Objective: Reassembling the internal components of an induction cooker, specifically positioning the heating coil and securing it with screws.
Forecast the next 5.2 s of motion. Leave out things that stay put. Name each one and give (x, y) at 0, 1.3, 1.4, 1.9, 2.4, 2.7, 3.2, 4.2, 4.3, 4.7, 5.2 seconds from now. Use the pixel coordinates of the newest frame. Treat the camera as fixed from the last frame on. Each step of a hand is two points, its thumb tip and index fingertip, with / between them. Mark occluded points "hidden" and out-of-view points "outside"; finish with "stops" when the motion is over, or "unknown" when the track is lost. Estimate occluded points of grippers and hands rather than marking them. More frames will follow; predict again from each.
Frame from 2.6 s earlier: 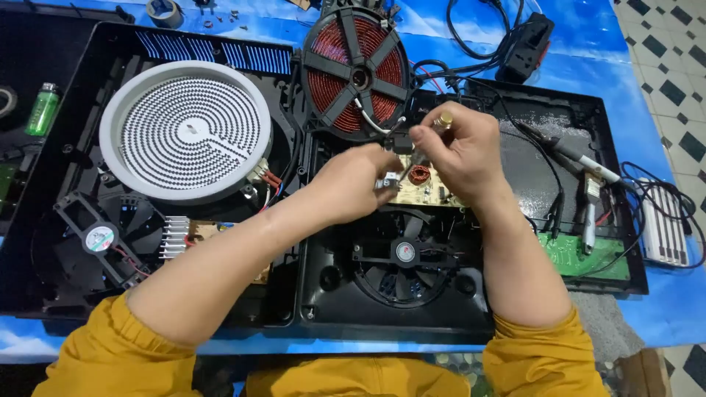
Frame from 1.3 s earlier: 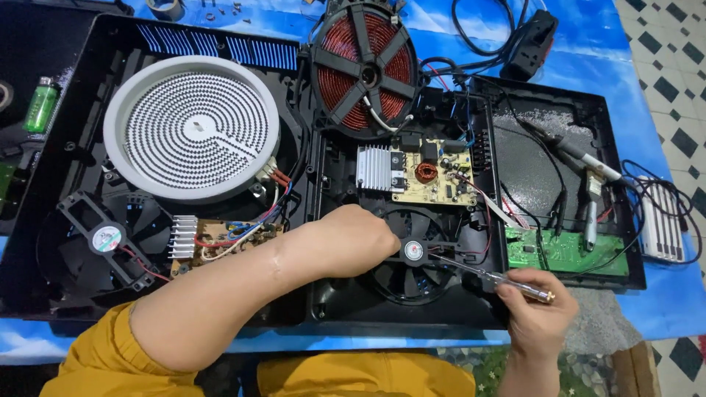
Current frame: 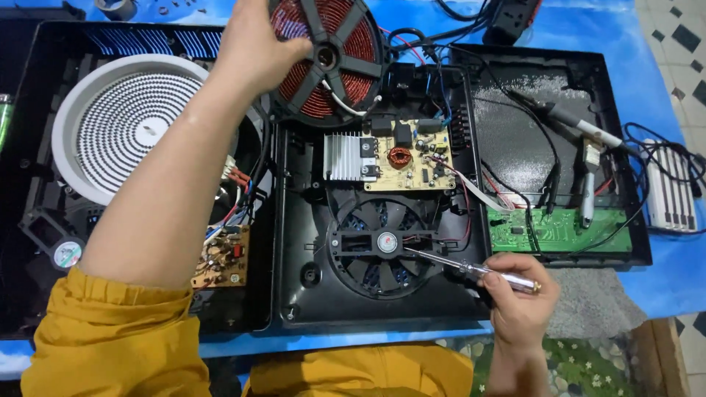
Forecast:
copper induction coil in black frame: (325, 57) (401, 108) (394, 115) (386, 139) (386, 137) (387, 131) (401, 123) (396, 126) stops
clear-handled tester screwdriver: (483, 271) (487, 272) (486, 272) (487, 272) (569, 232) (539, 214) stops
left hand: (310, 41)/outside (368, 119)/(388, 114) (372, 130)/(390, 130) (384, 164)/(390, 169) (384, 183)/(396, 156) (381, 172)/(394, 146) (385, 160)/(399, 136) (391, 165)/(401, 138) stops
right hand: (486, 273)/(493, 263) (495, 272)/(499, 266) (495, 271)/(499, 266) (495, 271)/(500, 266) (568, 245)/(586, 235) (544, 239)/(561, 228) (439, 158)/(444, 161) (413, 170)/(426, 174) (413, 174)/(427, 179) (405, 164)/(421, 175) (400, 166)/(416, 164)

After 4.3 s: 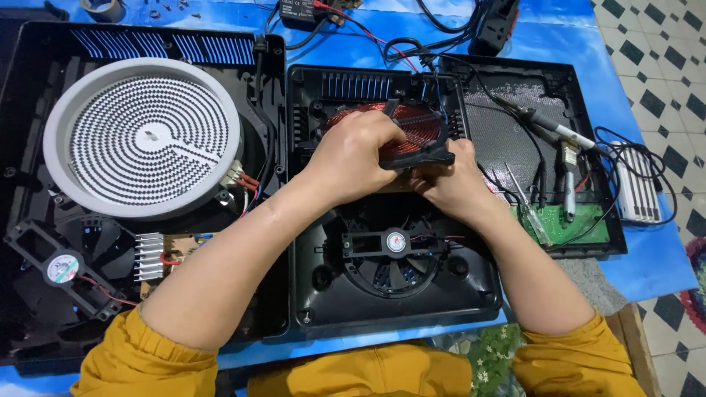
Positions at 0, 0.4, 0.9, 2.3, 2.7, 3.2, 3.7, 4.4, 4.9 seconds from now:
right hand: (411, 177)/(425, 181) (405, 167)/(420, 177) (399, 169)/(414, 167) (405, 175)/(427, 182) (398, 172)/(419, 179) (402, 171)/(423, 183) (402, 170)/(422, 178) (398, 178)/(414, 182) (412, 174)/(428, 177)

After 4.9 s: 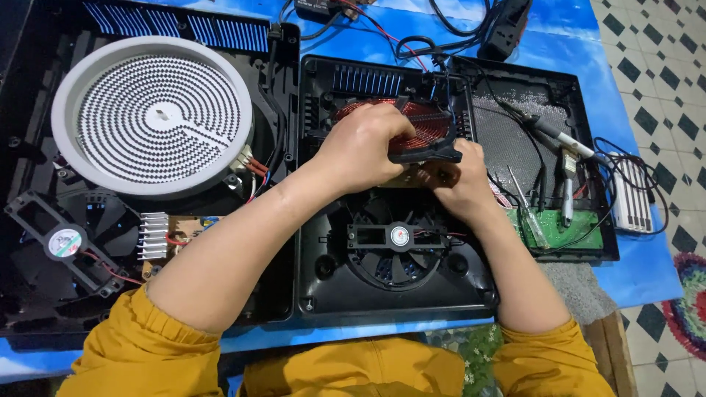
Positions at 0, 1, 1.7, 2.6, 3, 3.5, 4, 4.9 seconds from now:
copper induction coil in black frame: (406, 127) (406, 127) (404, 129) (385, 141) (384, 141) (388, 143) (399, 139) (402, 140)
left hand: (401, 165)/(411, 139) (402, 170)/(411, 140) (395, 168)/(408, 140) (373, 120)/(364, 101) (363, 120)/(352, 90) (348, 126)/(349, 104) (382, 111)/(358, 78) (357, 131)/(366, 95)
right hand: (419, 170)/(435, 174) (413, 178)/(427, 184) (463, 144)/(463, 140) (414, 171)/(430, 125) (426, 164)/(440, 120) (424, 186)/(434, 139) (441, 189)/(426, 149) (448, 188)/(428, 161)

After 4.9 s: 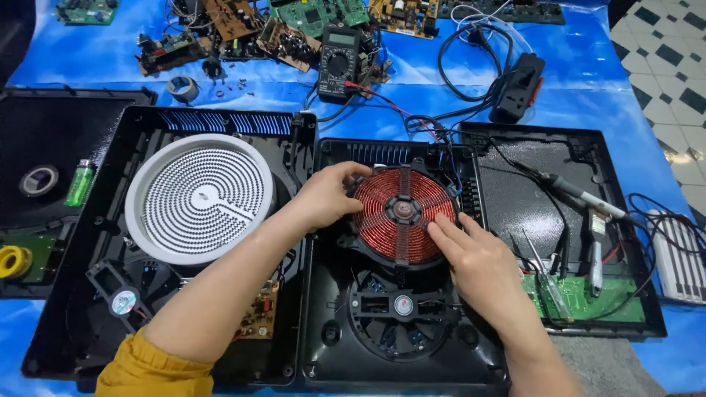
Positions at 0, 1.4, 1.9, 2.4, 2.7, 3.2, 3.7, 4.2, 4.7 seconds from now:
clear-handled tester screwdriver: (548, 280) (548, 280) (548, 280) (548, 280) (548, 280) (548, 280) (550, 286) (570, 280) (553, 301)
left hand: (360, 206)/(369, 173) (358, 218)/(373, 185) (352, 226)/(357, 203) (334, 248)/(332, 253) (343, 256)/(340, 254) (323, 245)/(325, 235) (328, 260)/(334, 241) (326, 240)/(321, 233) (300, 236)/(306, 241)
right hand: (454, 253)/(432, 229) (461, 257)/(427, 228) (457, 262)/(429, 233) (459, 272)/(444, 228) (543, 300)/(545, 259) (627, 357)/(645, 336) (560, 307)/(568, 302) (605, 269)/(593, 269) (576, 299)/(566, 288)

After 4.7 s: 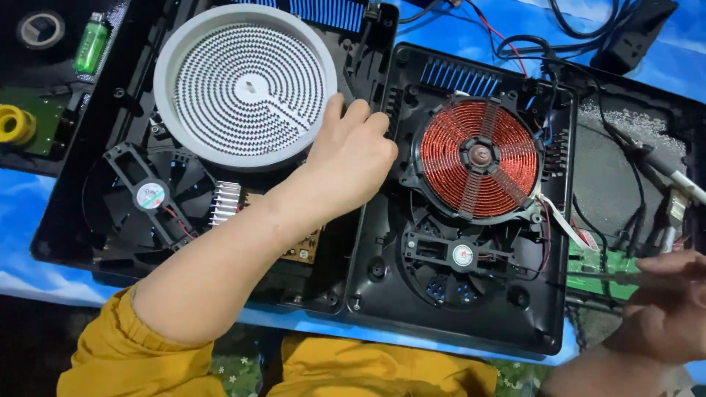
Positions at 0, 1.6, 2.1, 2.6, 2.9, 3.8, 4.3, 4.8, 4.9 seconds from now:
clear-handled tester screwdriver: (629, 278) (638, 242) (606, 192) (601, 187) (623, 197) (655, 207) (651, 205) stops
left hand: (367, 156)/(373, 162) (403, 160)/(402, 156) (397, 157)/(398, 157) (410, 167)/(407, 151) (400, 160)/(403, 146) (406, 150)/(413, 161) (403, 156)/(415, 152) (413, 169)/(451, 163) (417, 174)/(456, 160)
right hand: (653, 281)/(649, 267) outside/(696, 231) (666, 217)/(647, 192) (633, 211)/(630, 185) (653, 229)/(651, 199) (662, 235)/(665, 199) (657, 232)/(662, 192) stops

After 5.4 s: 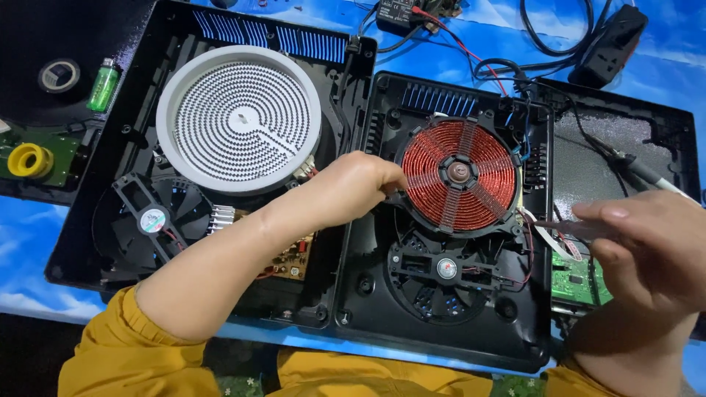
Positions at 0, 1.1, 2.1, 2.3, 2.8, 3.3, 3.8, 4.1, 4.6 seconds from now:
clear-handled tester screwdriver: (585, 228) (568, 226) (566, 225) (558, 226) (547, 225) (460, 198) (407, 188) (410, 183) (426, 169)
left hand: (378, 190)/(406, 191) (385, 189)/(406, 186) (380, 198)/(395, 199) (379, 186)/(409, 174) (386, 189)/(420, 168) (376, 193)/(425, 157) (383, 197)/(425, 155) (383, 198)/(427, 156) (384, 199)/(421, 163)
right hand: (600, 246)/(601, 208) (585, 237)/(586, 203) (583, 240)/(582, 202) (570, 236)/(570, 202) (554, 235)/(552, 201) (492, 185)/(492, 165) (415, 164)/(418, 147) (422, 166)/(427, 149) (412, 166)/(416, 152)

